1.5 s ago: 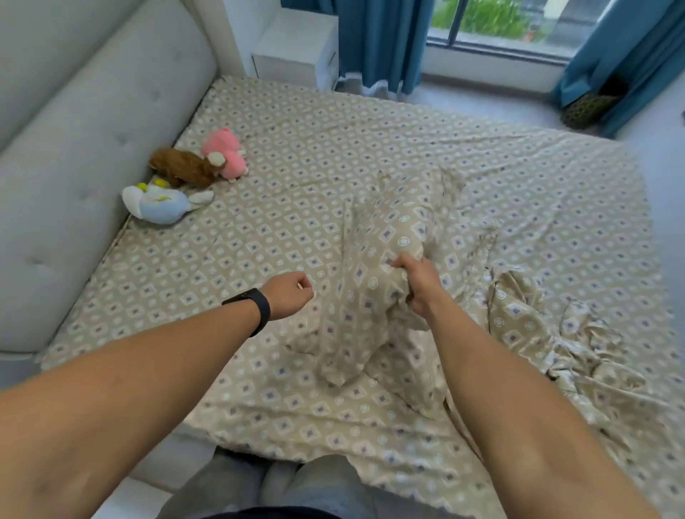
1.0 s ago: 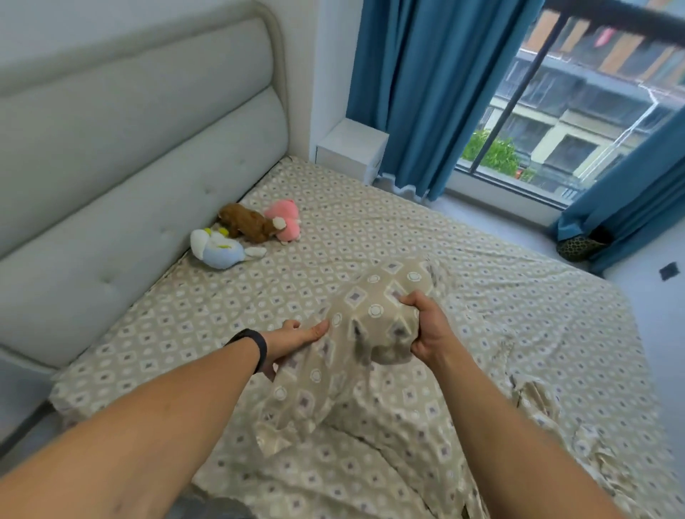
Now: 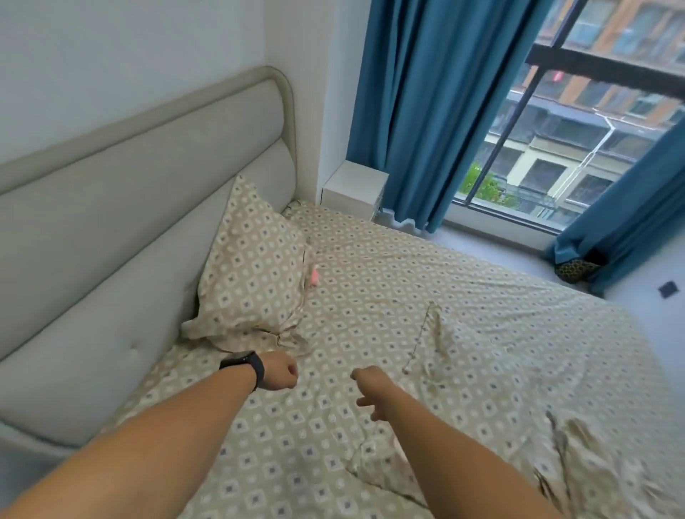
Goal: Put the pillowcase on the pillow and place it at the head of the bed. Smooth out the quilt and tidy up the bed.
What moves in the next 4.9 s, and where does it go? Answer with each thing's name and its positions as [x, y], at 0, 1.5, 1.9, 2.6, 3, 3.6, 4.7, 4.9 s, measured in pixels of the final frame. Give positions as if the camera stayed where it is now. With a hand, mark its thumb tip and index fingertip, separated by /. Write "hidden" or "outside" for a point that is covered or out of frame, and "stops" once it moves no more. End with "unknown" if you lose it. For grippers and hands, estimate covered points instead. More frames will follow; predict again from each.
beige patterned pillow: [466, 391] [482, 401] [455, 396] [305, 244] [266, 280] stops
left hand: [292, 379]/[287, 379] [466, 475]/[463, 478] [460, 454]/[426, 389] [261, 281]/[243, 243] [292, 337]/[295, 334] [465, 453]/[470, 447] outside outside
right hand: [354, 376]/[360, 378] [508, 460]/[499, 464] [515, 406]/[497, 400] [329, 259]/[336, 266] [316, 356]/[317, 359] [481, 463]/[473, 453] outside outside

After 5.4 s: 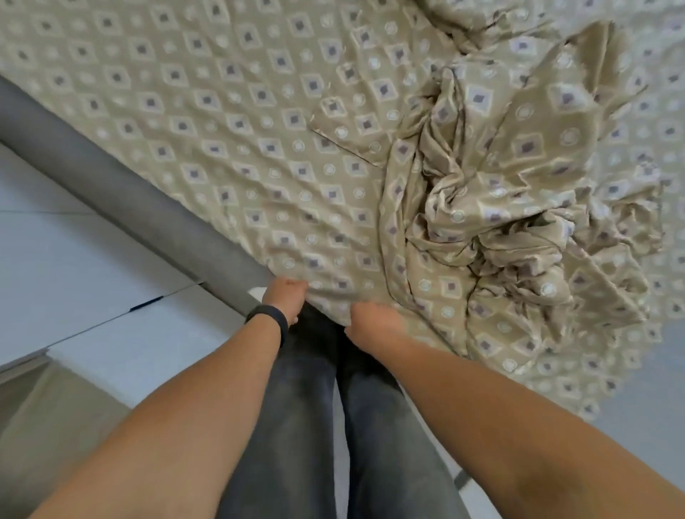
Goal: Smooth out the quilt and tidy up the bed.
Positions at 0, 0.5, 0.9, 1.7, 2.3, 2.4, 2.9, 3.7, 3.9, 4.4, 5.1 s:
beige patterned quilt cover: [514, 203] [514, 203] [514, 203] [546, 322] [604, 356] [629, 362] [595, 315] [625, 343] [599, 328] [665, 346] outside
beige patterned bed sheet: [246, 128] [277, 194] [277, 183] outside stops
left hand: [302, 288]/[301, 295] [310, 298]/[310, 313] [312, 298]/[301, 311] outside unknown
right hand: [354, 325]/[356, 319] [362, 331]/[355, 330] [350, 304]/[356, 304] unknown

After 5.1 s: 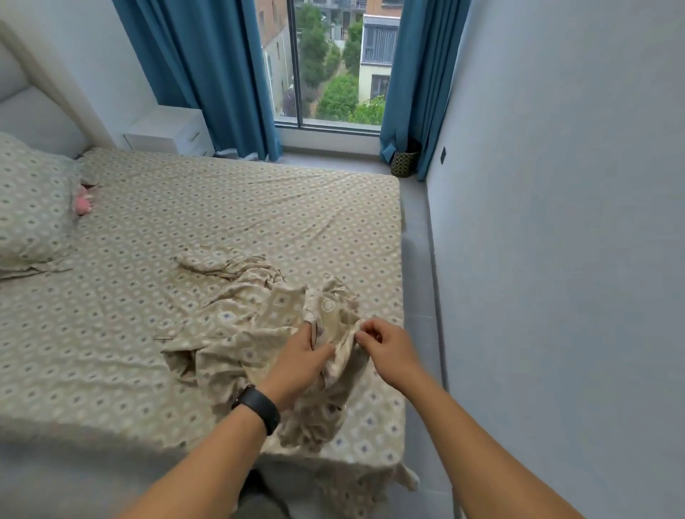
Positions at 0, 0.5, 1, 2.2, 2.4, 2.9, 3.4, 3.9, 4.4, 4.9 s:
beige patterned quilt cover: [273, 337] [271, 325] [299, 291] [333, 252] [335, 226] [332, 221] [342, 175] [340, 131] [362, 129] [362, 120]
left hand: [337, 344]/[332, 333] [347, 294]/[339, 279] [347, 311]/[347, 307] [355, 283]/[362, 283] [353, 253]/[364, 256] [368, 184]/[373, 187] [359, 181]/[355, 180] [340, 121]/[343, 120] [388, 129]/[390, 128] [371, 135]/[363, 137]
right hand: [358, 334]/[359, 341] [352, 324]/[350, 322] [339, 225]/[326, 234] [325, 201]/[326, 220] [325, 166]/[327, 183] [353, 188]/[363, 195] [338, 117]/[341, 121] [367, 34]/[365, 37] [381, 128]/[386, 134] [377, 92]/[376, 93]

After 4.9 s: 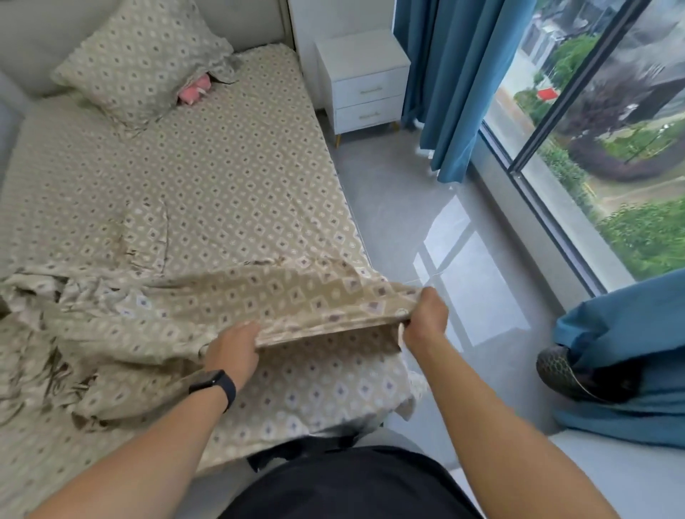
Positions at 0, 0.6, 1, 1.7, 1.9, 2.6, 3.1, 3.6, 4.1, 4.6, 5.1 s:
beige patterned quilt cover: [182, 326] [161, 332] [160, 339] [115, 324] [71, 345] outside outside outside outside outside outside
left hand: [244, 347]/[256, 329] [226, 354]/[241, 325] [236, 395]/[254, 372] [144, 355]/[148, 349] [149, 361]/[157, 360] [26, 376]/[41, 363] outside outside outside outside outside
right hand: [420, 294]/[410, 293] [457, 302]/[451, 301] [286, 367]/[286, 379] [379, 280]/[371, 286] [234, 323]/[223, 361] [165, 276]/[172, 282] [44, 290]/[29, 299] outside outside outside outside

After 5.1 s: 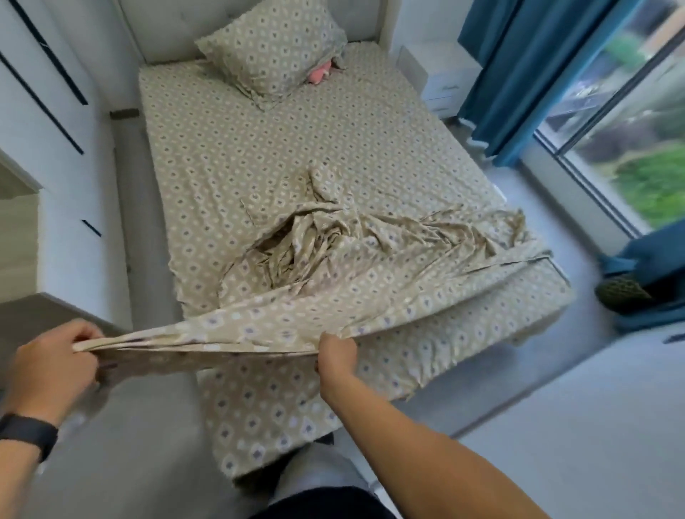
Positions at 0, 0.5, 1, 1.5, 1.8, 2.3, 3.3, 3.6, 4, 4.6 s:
beige patterned quilt cover: [342, 273] [309, 291] [291, 329] [368, 294] stops
left hand: [84, 364]/[96, 354] [113, 350]/[132, 348] [107, 487]/[123, 478] [114, 453]/[125, 456] [118, 408]/[130, 415] [113, 288]/[121, 296] [144, 209]/[151, 215] [170, 199]/[174, 206] [189, 166]/[187, 172] [204, 172]/[205, 182]
right hand: [326, 340]/[323, 342] [350, 365]/[359, 357] [283, 476]/[299, 468] [238, 483]/[263, 467] [218, 427]/[237, 411] [160, 289]/[164, 280] [186, 214]/[183, 210] [206, 214]/[202, 208] [211, 180]/[210, 177] [253, 226]/[264, 231]

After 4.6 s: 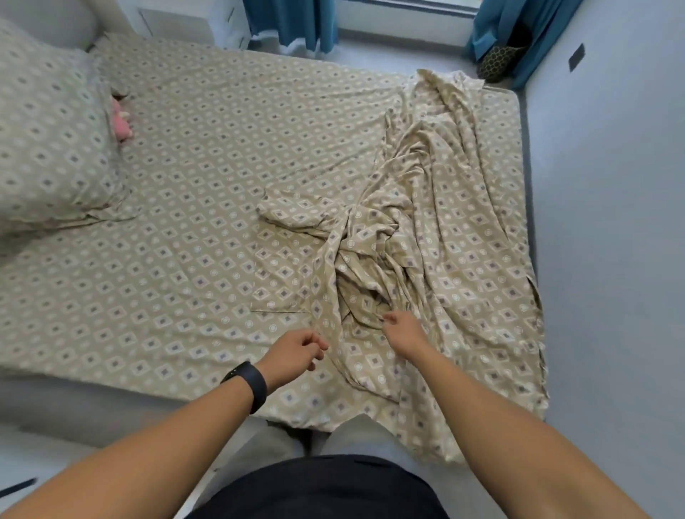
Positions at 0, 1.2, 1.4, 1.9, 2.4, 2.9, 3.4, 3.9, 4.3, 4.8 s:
beige patterned quilt cover: [412, 246] [408, 257] [405, 264] [411, 261] [401, 264] [402, 277] [407, 269] [392, 259] [389, 253] [381, 232]
left hand: [312, 347]/[322, 352] [358, 348]/[352, 327] [369, 375]/[372, 331] [367, 292]/[359, 316] [334, 343]/[340, 331] [293, 273]/[305, 255] [289, 247]/[308, 235] [324, 268]/[327, 264] [264, 228]/[271, 231] [269, 42]/[277, 37]
right hand: [387, 325]/[384, 316] [383, 323]/[380, 335] [401, 335]/[406, 351] [405, 341]/[410, 301] [406, 358]/[386, 360] [485, 333]/[459, 315] [527, 341]/[513, 315] [386, 278]/[371, 261] [461, 252]/[444, 229] [469, 243]/[467, 229]

